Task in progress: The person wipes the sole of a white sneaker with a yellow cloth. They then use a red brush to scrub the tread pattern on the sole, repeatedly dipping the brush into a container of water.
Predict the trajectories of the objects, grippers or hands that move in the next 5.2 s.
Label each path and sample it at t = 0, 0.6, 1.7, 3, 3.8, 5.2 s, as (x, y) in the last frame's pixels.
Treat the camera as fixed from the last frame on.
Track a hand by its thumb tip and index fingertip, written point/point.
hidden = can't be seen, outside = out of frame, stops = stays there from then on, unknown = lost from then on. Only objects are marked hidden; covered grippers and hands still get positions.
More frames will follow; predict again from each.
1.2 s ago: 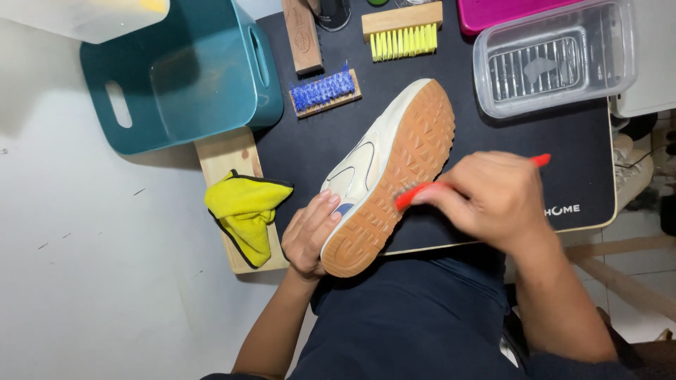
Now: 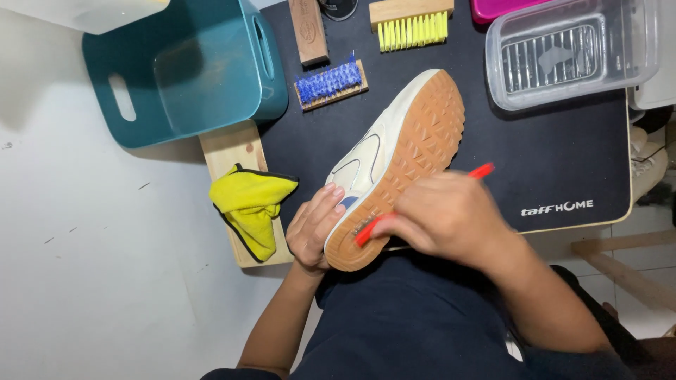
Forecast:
white sneaker with orange-brown sole: (396, 169) (393, 169) (392, 168) (355, 195) stops
red long-handled brush: (425, 204) (472, 159) (520, 114) (496, 197) (636, 138) (624, 97)
left hand: (339, 236)/(340, 209) (338, 233)/(339, 207) (338, 234)/(339, 207) (304, 251)/(306, 226) (319, 239)/(299, 223) (325, 242)/(300, 222)
right hand: (371, 230)/(418, 223) (409, 174)/(461, 176) (450, 116)/(502, 123) (439, 201)/(470, 208) (610, 112)/(621, 115) (633, 91)/(620, 73)

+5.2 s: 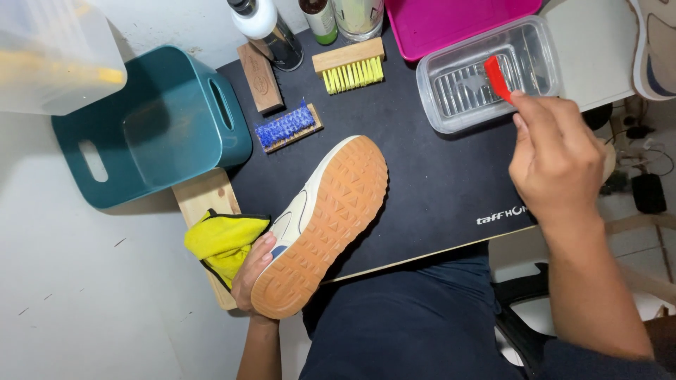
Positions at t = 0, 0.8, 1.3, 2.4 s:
white sneaker with orange-brown sole: (320, 225) (312, 233) (304, 233) (304, 234)
red long-handled brush: (523, 116) (419, 205) (391, 208) (397, 199)
left hand: (295, 272)/(269, 257) (272, 287)/(266, 263) (264, 281)/(257, 260) (267, 282)/(259, 262)
right hand: (529, 110)/(515, 97) (390, 191)/(405, 211) (348, 220)/(374, 224) (352, 213)/(379, 215)

